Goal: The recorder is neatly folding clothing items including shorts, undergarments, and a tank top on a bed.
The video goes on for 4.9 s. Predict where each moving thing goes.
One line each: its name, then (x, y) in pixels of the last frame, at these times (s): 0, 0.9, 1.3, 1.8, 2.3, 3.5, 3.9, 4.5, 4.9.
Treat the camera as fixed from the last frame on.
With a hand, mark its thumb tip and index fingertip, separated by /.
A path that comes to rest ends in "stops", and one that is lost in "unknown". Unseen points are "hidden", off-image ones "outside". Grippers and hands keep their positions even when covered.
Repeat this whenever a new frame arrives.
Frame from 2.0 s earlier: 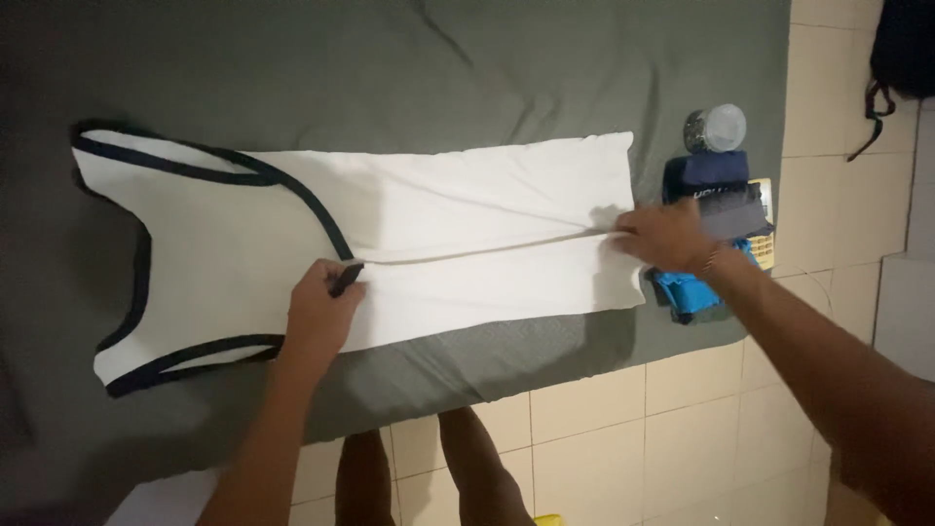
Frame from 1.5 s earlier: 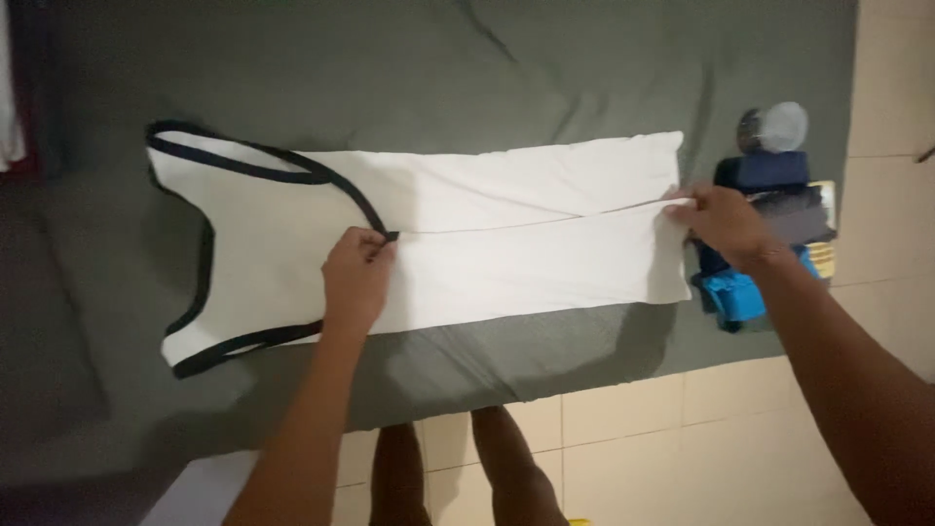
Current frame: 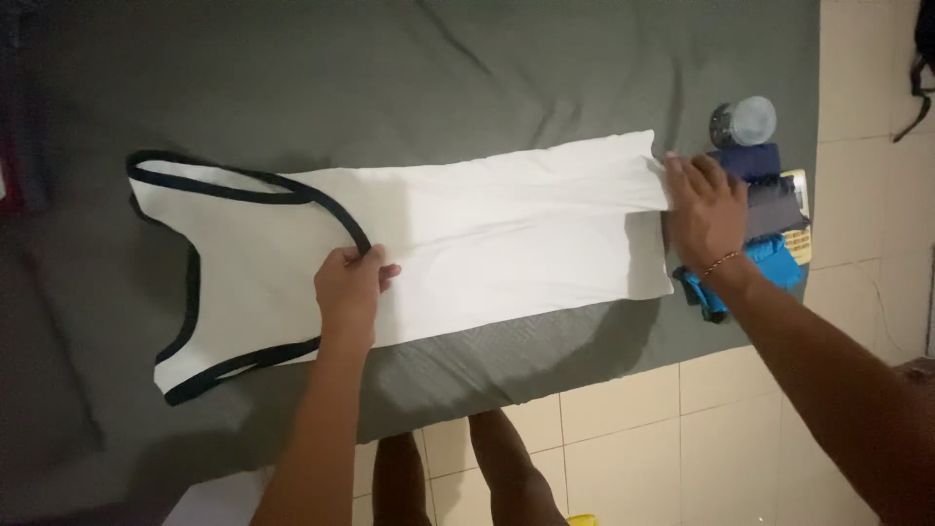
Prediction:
white tank top with dark trim: (406, 253) (401, 255) (406, 250) (419, 256) (331, 283) (320, 269) (316, 268) (319, 227) (503, 182)
left hand: (379, 250)/(378, 254) (371, 269)/(363, 270) (373, 254)/(367, 271) (361, 261)/(337, 258) (263, 233)/(322, 223) (200, 249)/(205, 261) (206, 256)/(173, 255) (294, 246)/(366, 250) (373, 174)/(451, 180)
right hand: (677, 193)/(672, 161) (637, 216)/(673, 210) (627, 231)/(653, 231) (633, 238)/(628, 218) (327, 296)/(335, 222) (453, 244)/(465, 256) (427, 242)/(451, 258) (363, 270)/(350, 249) (527, 394)/(458, 350)

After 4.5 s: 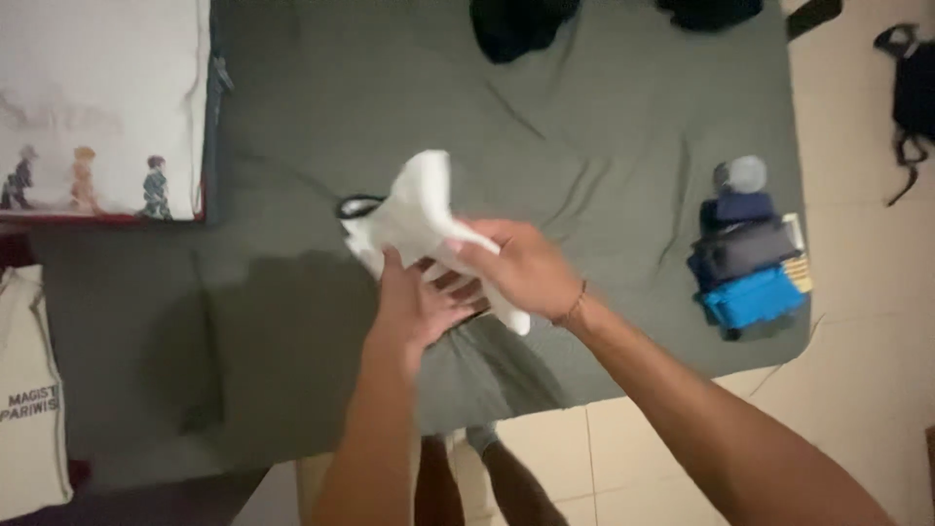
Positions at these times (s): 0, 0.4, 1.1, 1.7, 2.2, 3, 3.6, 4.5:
white tank top with dark trim: (421, 226) (546, 190) (506, 219) (512, 209) (511, 206) (523, 235) (385, 288) (135, 145)
left hand: (394, 246)/(440, 254) (457, 192)/(504, 201) (474, 305)/(482, 305) (484, 291)/(480, 295) (463, 295)/(462, 304) (539, 279)/(534, 275) (330, 392)/(330, 373) (50, 236)/(104, 213)
right hand: (463, 239)/(448, 233) (571, 311)/(528, 278) (568, 301)/(574, 306) (564, 291)/(563, 291) (577, 283)/(578, 295) (590, 288)/(553, 286) (404, 223)/(356, 233) (226, 78)/(175, 110)

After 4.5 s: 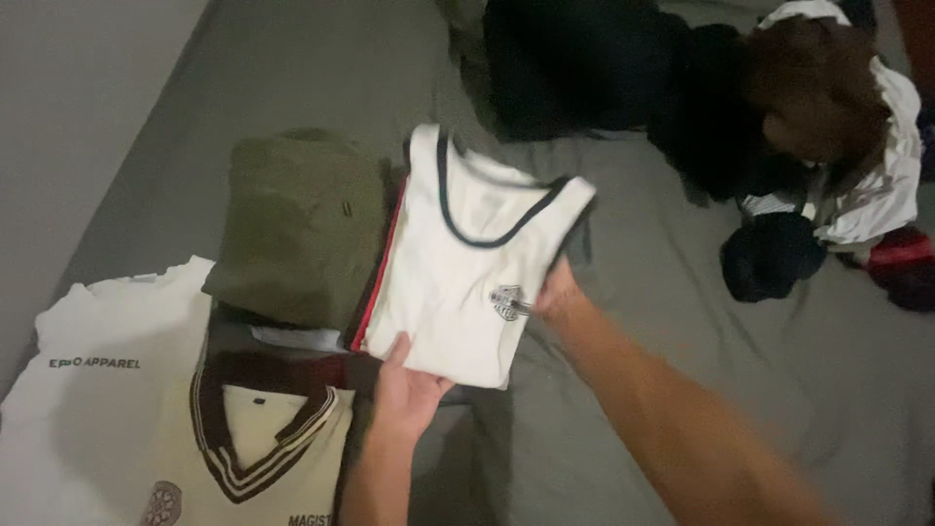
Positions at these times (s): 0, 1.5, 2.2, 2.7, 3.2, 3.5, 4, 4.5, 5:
white tank top with dark trim: (470, 270) (558, 306) stops
dark navy boxer briefs with gray waistband: (770, 256) (770, 256) (770, 256) (840, 409) (796, 460) (813, 504) outside outside (824, 503)
left hand: (397, 331)/(423, 315) (665, 406)/(650, 402) (666, 418)/(646, 406) (735, 459)/(681, 457) (712, 499)/(672, 464) outside/(746, 509) outside (682, 489)/(672, 468) (710, 518)/(724, 525)
right hand: (564, 244)/(501, 247) (717, 403)/(711, 392) (794, 315)/(793, 292) outside outside outside/(769, 489) outside outside (924, 499)/outside

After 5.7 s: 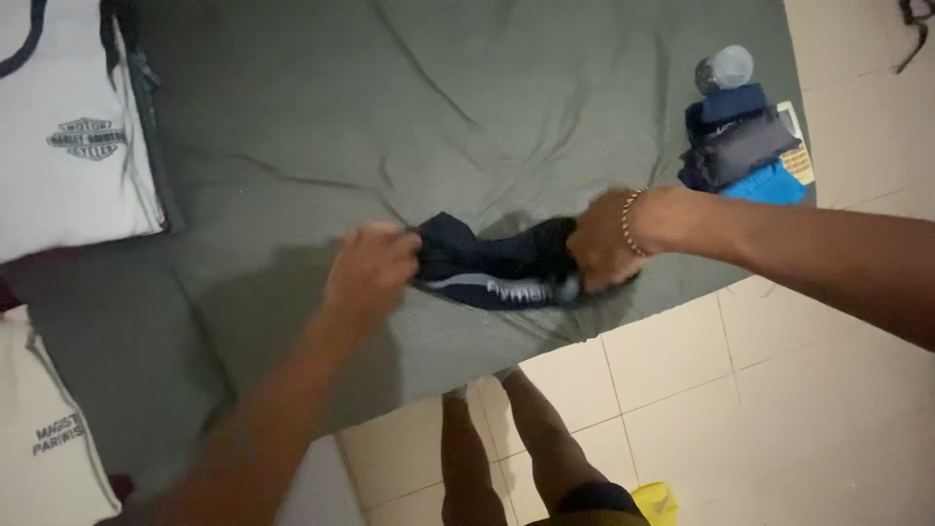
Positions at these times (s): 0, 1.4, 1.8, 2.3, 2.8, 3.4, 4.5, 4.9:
dark navy boxer briefs with gray waistband: (494, 264) (482, 175) (454, 99) (409, 196) (408, 180) (407, 181) (405, 182) (422, 202)
left hand: (388, 251)/(392, 253) (351, 166)/(349, 156) (276, 120)/(286, 101) (362, 340)/(354, 308) (440, 276)/(441, 272) (436, 261)/(437, 265) (447, 239)/(446, 248) (443, 256)/(442, 257)
right hand: (594, 286)/(609, 274) (642, 116)/(646, 106) (633, 48)/(647, 33) (538, 246)/(539, 232) (541, 246)/(534, 206) (539, 234)/(526, 213) (474, 224)/(473, 232) (516, 230)/(513, 204)

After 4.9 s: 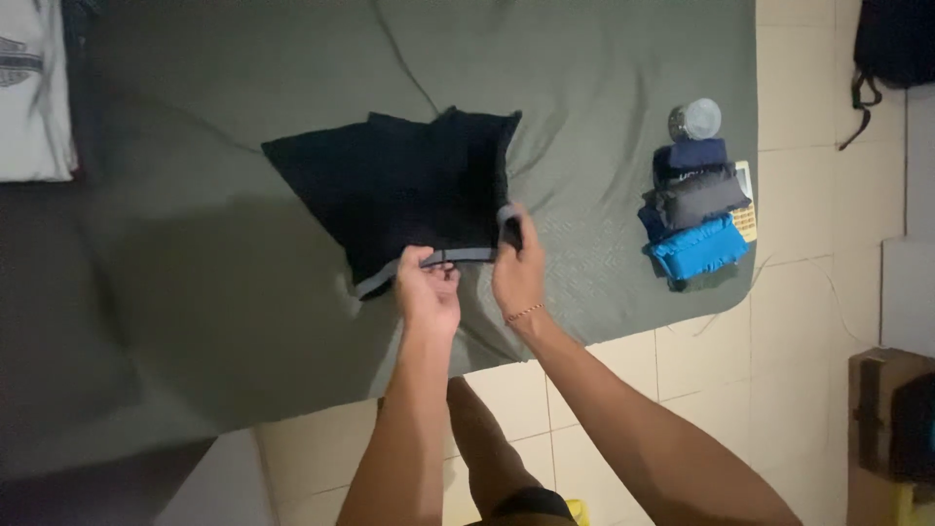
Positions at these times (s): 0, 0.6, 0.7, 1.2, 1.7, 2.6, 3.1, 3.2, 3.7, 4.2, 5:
dark navy boxer briefs with gray waistband: (412, 190) (395, 195) (393, 195) (388, 189) (383, 171) (486, 246) (492, 223) (490, 227) (481, 227) (478, 246) (461, 246)
left hand: (426, 250)/(424, 251) (401, 258)/(414, 251) (403, 257)/(424, 249) (397, 247)/(418, 238) (389, 188)/(383, 175) (469, 270)/(476, 239) (469, 244)/(452, 206) (467, 235)/(442, 195) (450, 245)/(435, 211) (441, 255)/(434, 219) (419, 275)/(397, 262)
right hand: (508, 235)/(508, 206) (467, 253)/(469, 214) (436, 272)/(424, 235) (440, 288)/(408, 245) (451, 233)/(416, 225) (478, 277)/(496, 222) (510, 237)/(518, 174) (506, 243)/(512, 196) (511, 260)/(541, 222) (505, 268)/(541, 234) (520, 279)/(538, 252)

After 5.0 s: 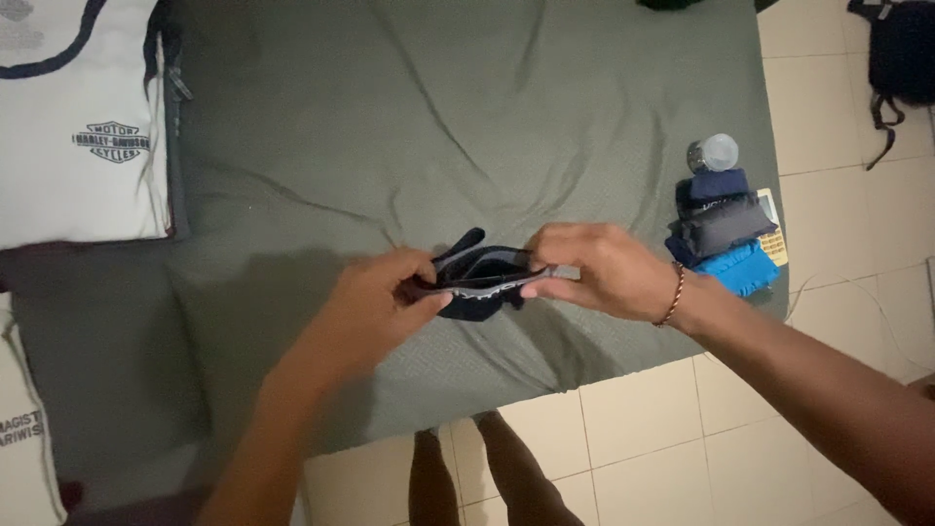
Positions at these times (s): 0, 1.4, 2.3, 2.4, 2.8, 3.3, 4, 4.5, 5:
dark navy boxer briefs with gray waistband: (481, 275) (474, 280) (476, 278) (474, 277) (453, 264) (469, 234) (458, 273) (469, 276) (467, 280)
left hand: (447, 300)/(428, 290) (473, 292)/(458, 230) (454, 290)/(462, 269) (454, 292)/(466, 273) (429, 270)/(422, 256) (472, 258)/(455, 240) (377, 258)/(372, 251) (443, 279)/(403, 249) (446, 272)/(425, 240)
right hand: (533, 301)/(547, 276) (499, 294)/(474, 275) (508, 294)/(511, 266) (507, 299)/(506, 268) (480, 280)/(514, 260) (491, 320)/(508, 282) (514, 300)/(500, 280) (494, 275)/(493, 249) (493, 295)/(494, 291)

